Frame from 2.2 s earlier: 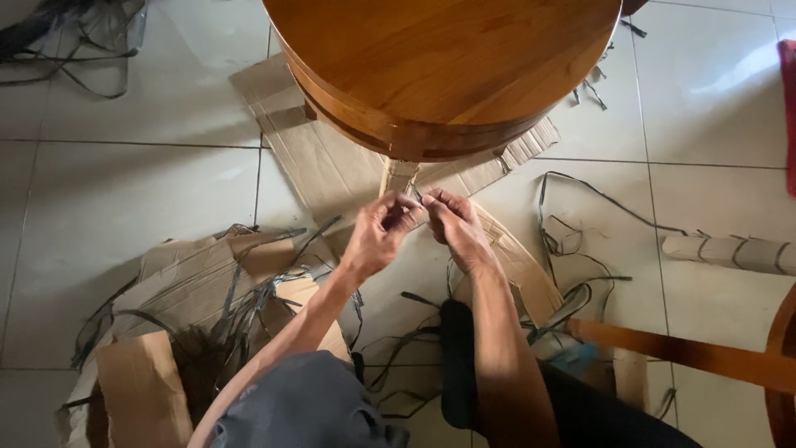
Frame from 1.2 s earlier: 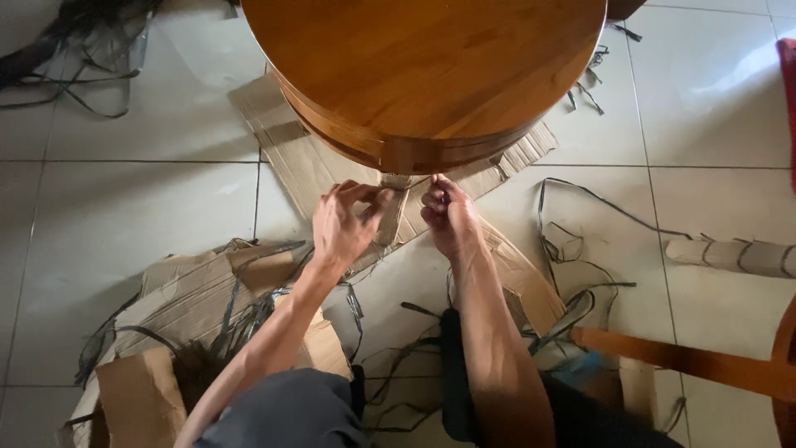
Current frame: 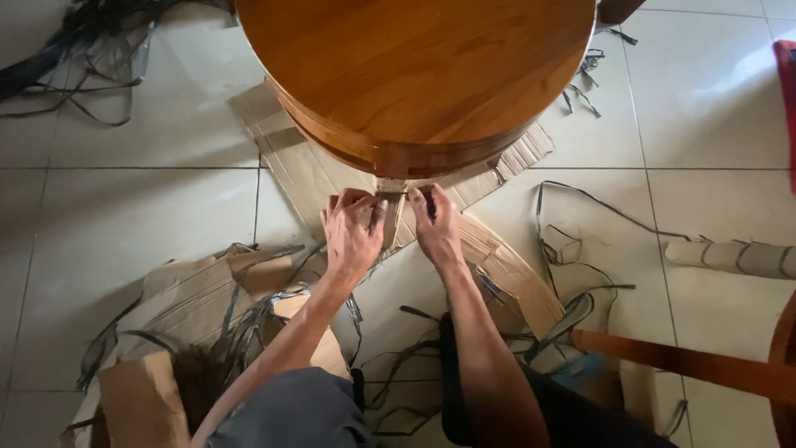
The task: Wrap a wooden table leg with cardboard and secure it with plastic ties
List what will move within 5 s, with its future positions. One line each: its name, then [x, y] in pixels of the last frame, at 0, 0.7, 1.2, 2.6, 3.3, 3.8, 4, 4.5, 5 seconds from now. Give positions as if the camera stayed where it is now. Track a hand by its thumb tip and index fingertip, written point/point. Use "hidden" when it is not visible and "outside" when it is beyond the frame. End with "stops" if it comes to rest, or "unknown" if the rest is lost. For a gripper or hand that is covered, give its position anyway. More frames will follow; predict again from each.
dark plastic tie: [397, 193] [396, 194] [400, 209] [399, 220] [409, 218] [406, 216] [406, 208] stops
left hand: [384, 199]/[383, 209] [394, 207]/[391, 206] [397, 204]/[396, 206] [407, 202]/[403, 206] [412, 210]/[404, 208] [409, 210]/[404, 207] [409, 211]/[404, 207] [394, 213]/[403, 208] [407, 211]/[406, 207]
right hand: [417, 192]/[415, 199] [418, 190]/[410, 198] [412, 204]/[403, 213] [410, 212]/[412, 215] [423, 209]/[421, 211] [417, 206]/[419, 205] [413, 207]/[413, 206] [407, 212]/[405, 206] [412, 206]/[409, 207]

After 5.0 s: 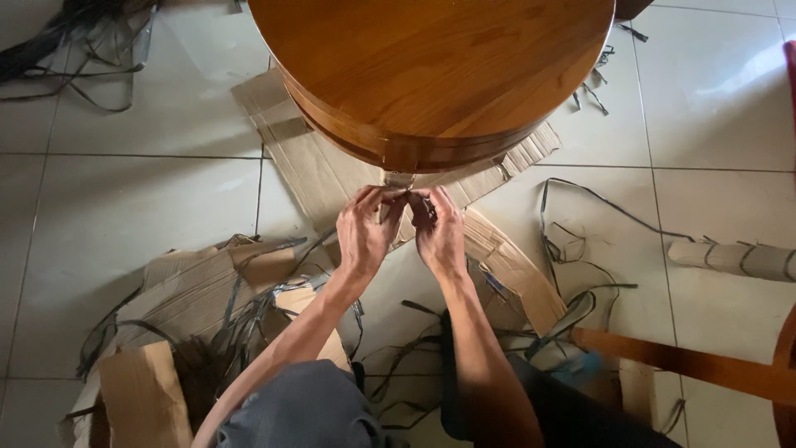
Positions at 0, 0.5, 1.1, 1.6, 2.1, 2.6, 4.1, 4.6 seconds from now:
dark plastic tie: hidden hidden hidden hidden hidden hidden [233, 282] [249, 312]
left hand: [406, 201]/[406, 196] [403, 201]/[399, 197] [376, 190]/[379, 197] [312, 316]/[307, 306] outside [240, 313]/[234, 303] [219, 273]/[225, 257] [222, 282]/[234, 264]
right hand: [411, 196]/[408, 197] [413, 194]/[413, 192] [433, 187]/[427, 196] [421, 273]/[417, 274] [376, 301]/[378, 295] [387, 306]/[390, 286] [278, 315]/[275, 288] [264, 333]/[255, 315]

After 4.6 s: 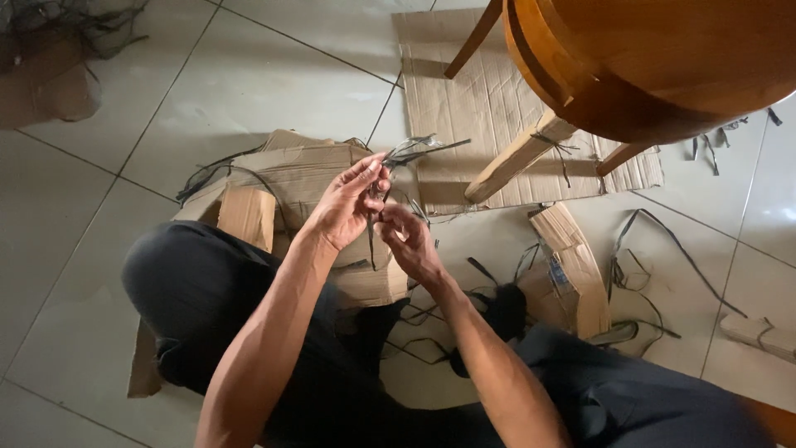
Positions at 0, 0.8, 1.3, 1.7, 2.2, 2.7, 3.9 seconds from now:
dark plastic tie: [376, 199] [539, 199] [541, 172] [530, 165] [514, 152] [478, 134] [492, 175]
left hand: [375, 161]/[385, 153] [378, 151]/[362, 139] [520, 178]/[511, 139] [514, 182]/[515, 145] [519, 116]/[516, 134] [458, 119]/[469, 130] [478, 186]/[479, 190]
right hand: [374, 224]/[372, 206] [533, 202]/[529, 201] [535, 171]/[534, 165] [513, 171]/[517, 170] [499, 156]/[510, 160] [516, 180]/[509, 181] [506, 168]/[511, 162]

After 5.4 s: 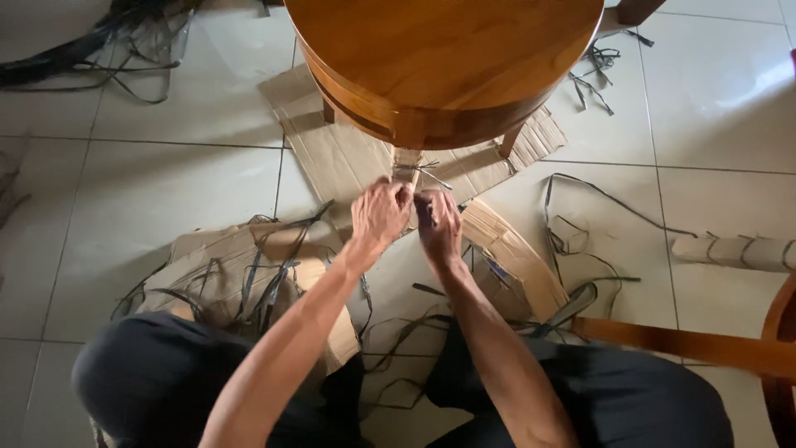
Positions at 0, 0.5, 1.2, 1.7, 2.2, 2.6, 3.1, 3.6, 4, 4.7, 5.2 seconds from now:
dark plastic tie: [412, 192] [410, 183] [414, 177] [413, 175] [410, 178] [409, 189] [411, 194] [408, 186] [409, 187] [413, 185] [411, 166]
left hand: [411, 190]/[402, 203] [389, 184]/[388, 190] [391, 181]/[395, 190] [409, 184]/[404, 191] [403, 183]/[403, 190] [402, 189]/[398, 191] [404, 190]/[401, 199] [401, 190]/[397, 195] [406, 189]/[399, 189] [395, 180]/[391, 182] [305, 232]/[299, 228]
right hand: [417, 196]/[416, 199] [429, 186]/[430, 190] [440, 172]/[439, 176] [415, 206]/[424, 201] [417, 183]/[415, 189] [419, 187]/[408, 195] [407, 197]/[403, 208] [407, 190]/[402, 190] [415, 184]/[409, 194] [436, 181]/[429, 188] [425, 275]/[427, 284]

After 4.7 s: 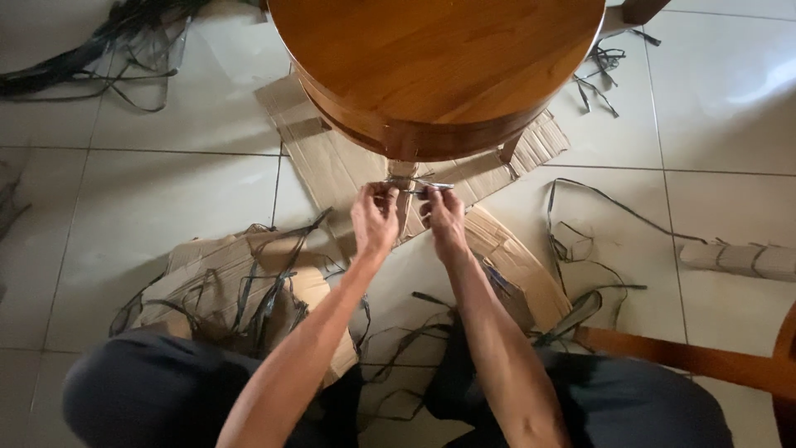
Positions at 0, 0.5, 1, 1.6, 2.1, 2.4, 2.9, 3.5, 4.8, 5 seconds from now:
dark plastic tie: [409, 192] [397, 175] stops
dark plastic tie: hidden hidden [276, 262] [383, 281] [415, 259] [413, 207] [393, 170] [386, 208] [397, 208] [402, 208]
left hand: [393, 186]/[389, 187] [304, 238]/[299, 234] [279, 266]/[277, 272] [377, 282]/[376, 282] [382, 290]/[383, 282] [377, 196]/[382, 184] [383, 173]/[388, 170] [370, 222]/[372, 209] [389, 202]/[391, 203] [396, 206]/[395, 208]
right hand: [435, 185]/[428, 192] [428, 279]/[430, 287] [414, 285]/[418, 286] [376, 261]/[375, 278] [458, 227]/[450, 229] [453, 198]/[449, 192] [421, 186]/[417, 184] [397, 208]/[399, 210] [400, 215]/[397, 215] [405, 216]/[404, 216]

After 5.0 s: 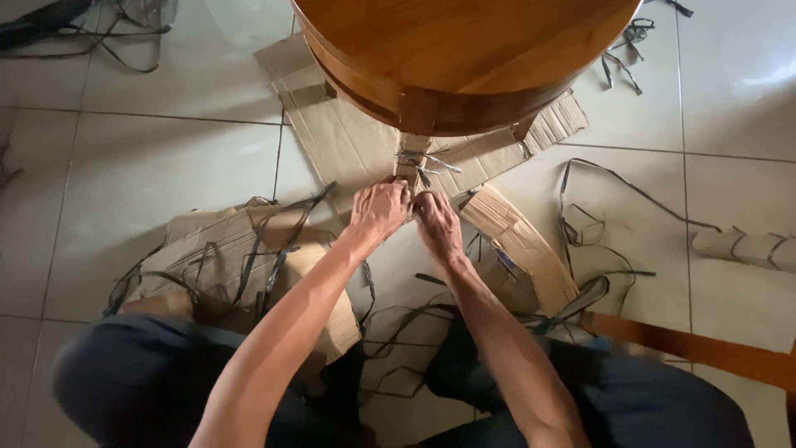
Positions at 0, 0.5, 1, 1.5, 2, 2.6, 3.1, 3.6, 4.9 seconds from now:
right hand: [414, 203]/[414, 203] [419, 192]/[418, 194] [434, 184]/[431, 192] [439, 173]/[435, 176] [445, 190]/[446, 196] [419, 189]/[423, 193] [410, 194]/[405, 200] [409, 195]/[408, 201] [415, 188]/[413, 192]

